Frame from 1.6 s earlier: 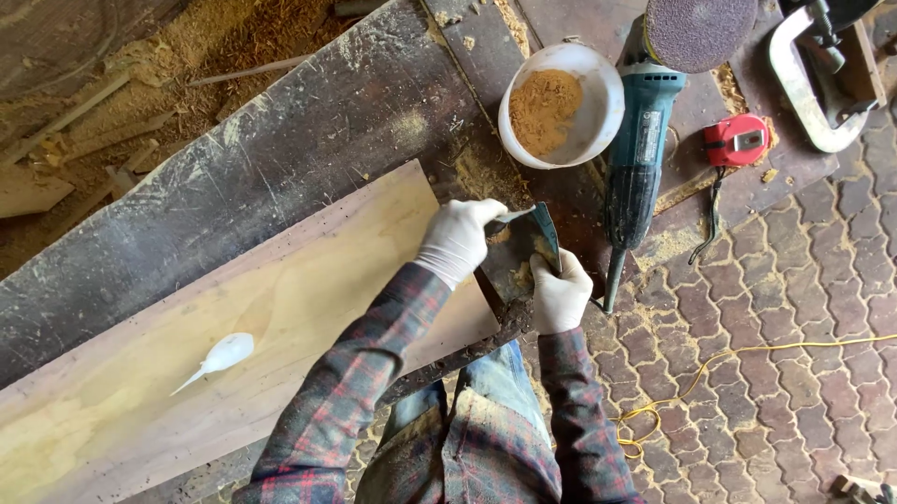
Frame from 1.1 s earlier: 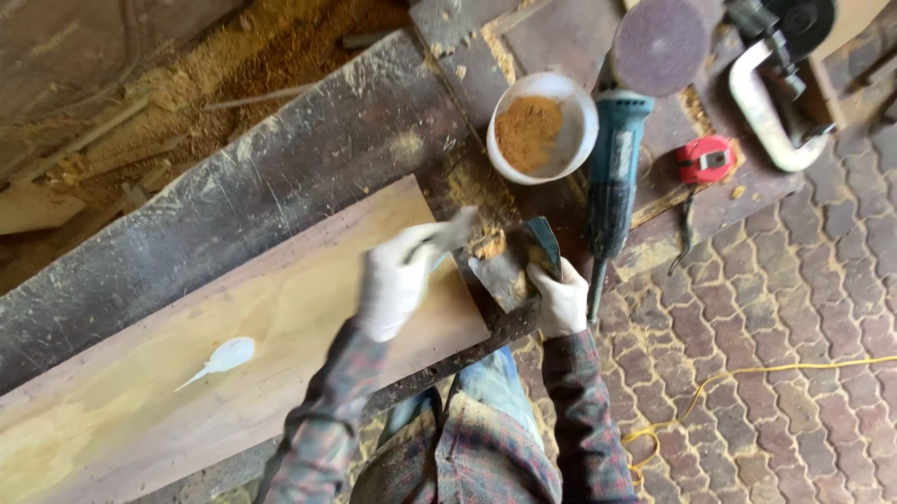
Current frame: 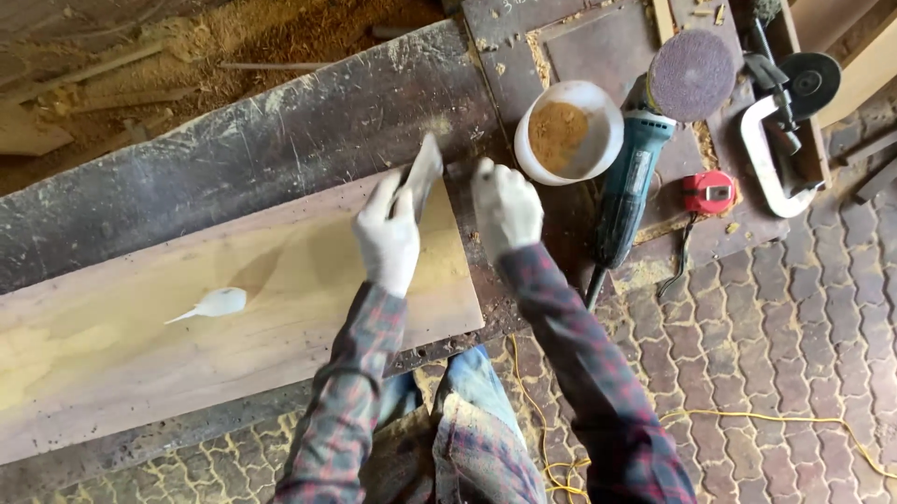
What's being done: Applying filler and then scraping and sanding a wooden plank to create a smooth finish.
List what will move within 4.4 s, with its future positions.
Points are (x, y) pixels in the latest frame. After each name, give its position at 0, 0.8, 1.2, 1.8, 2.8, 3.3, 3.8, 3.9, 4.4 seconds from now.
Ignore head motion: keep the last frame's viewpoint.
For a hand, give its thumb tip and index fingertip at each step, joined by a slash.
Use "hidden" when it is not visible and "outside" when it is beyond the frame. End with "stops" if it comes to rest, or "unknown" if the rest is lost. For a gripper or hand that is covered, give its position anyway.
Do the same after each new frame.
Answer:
grey metal scraper blade: (423, 171) (364, 263) (392, 260) (511, 227) (532, 235) (565, 288) (365, 266) (353, 271) (341, 299)
dark blue-edged scraper blade: (491, 189) hidden hidden (556, 318) (542, 286) (535, 272) (630, 188) (666, 141) (499, 226)
left hand: (404, 190)/(399, 174) (349, 279)/(341, 261) (378, 271)/(373, 250) (493, 224)/(510, 211) (513, 249)/(526, 228) (535, 299)/(553, 280) (359, 272)/(355, 265) (346, 284)/(342, 281) (345, 318)/(336, 319)
right hand: (492, 188)/(490, 171) (522, 243)/(494, 223) (537, 232)/(509, 200) (564, 321)/(565, 316) (545, 290)/(554, 277) (546, 288)/(550, 278) (646, 202)/(648, 195) (682, 164)/(692, 149) (503, 225)/(502, 209)

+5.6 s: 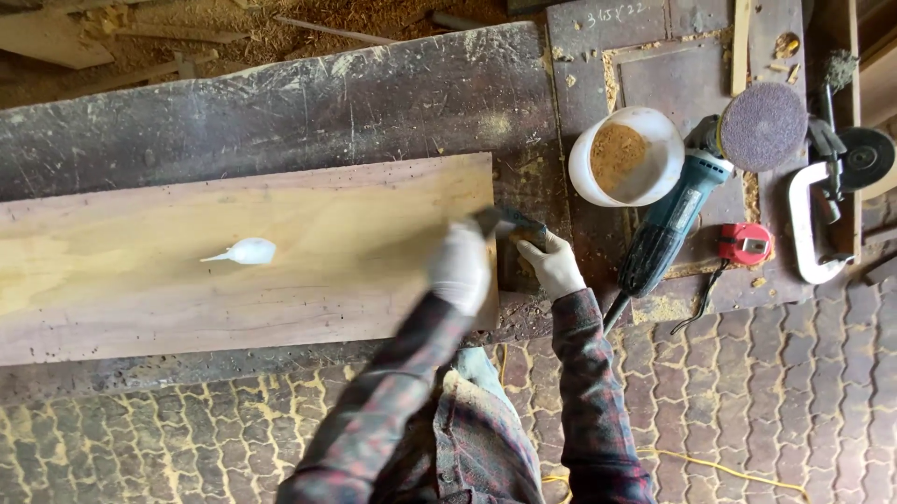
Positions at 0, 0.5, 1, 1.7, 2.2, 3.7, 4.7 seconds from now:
grey metal scraper blade: (485, 221) (476, 211) (412, 234) (463, 191) (423, 225) (606, 195) hidden
dark blue-edged scraper blade: (521, 249) (521, 247) (525, 240) (525, 240) (539, 247) (584, 311) hidden
left hand: (469, 239)/(462, 236) (467, 223)/(457, 220) (424, 252)/(421, 254) (465, 225)/(459, 231) (434, 263)/(439, 253) (609, 200)/(608, 214) (287, 302)/(248, 285)
right hand: (520, 244)/(517, 234) (520, 244)/(515, 234) (524, 240)/(520, 232) (526, 242)/(522, 234) (547, 246)/(542, 237) (648, 249)/(665, 210) (473, 306)/(500, 274)

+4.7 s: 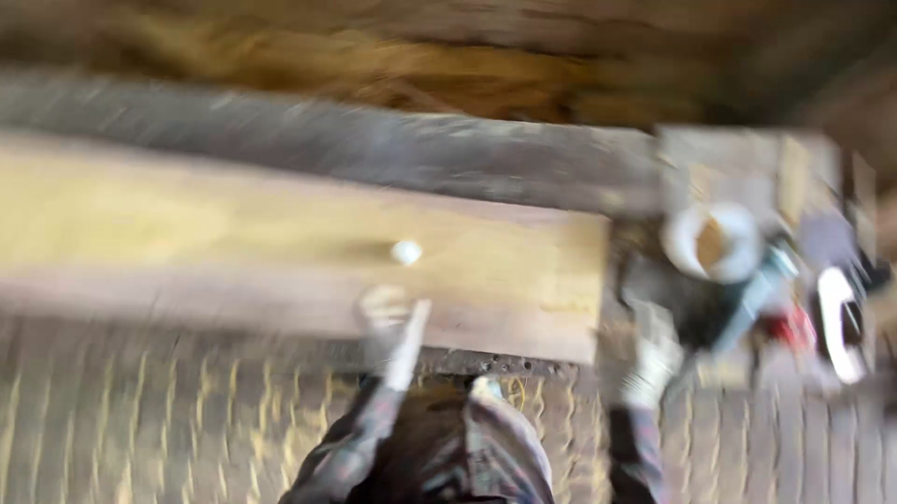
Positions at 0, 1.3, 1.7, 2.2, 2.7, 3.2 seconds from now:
small white glue bottle: (406, 252) (672, 183) (676, 177) (676, 177) hidden hidden
left hand: (431, 304)/(393, 285) (668, 193)/(677, 182) (642, 179)/(655, 148) (275, 345)/(259, 335) outside outside
right hand: (597, 331)/(635, 304) (694, 335)/(749, 329) (700, 336)/(757, 327) (501, 313)/(503, 301) (252, 329)/(257, 327) (148, 224)/(156, 219)

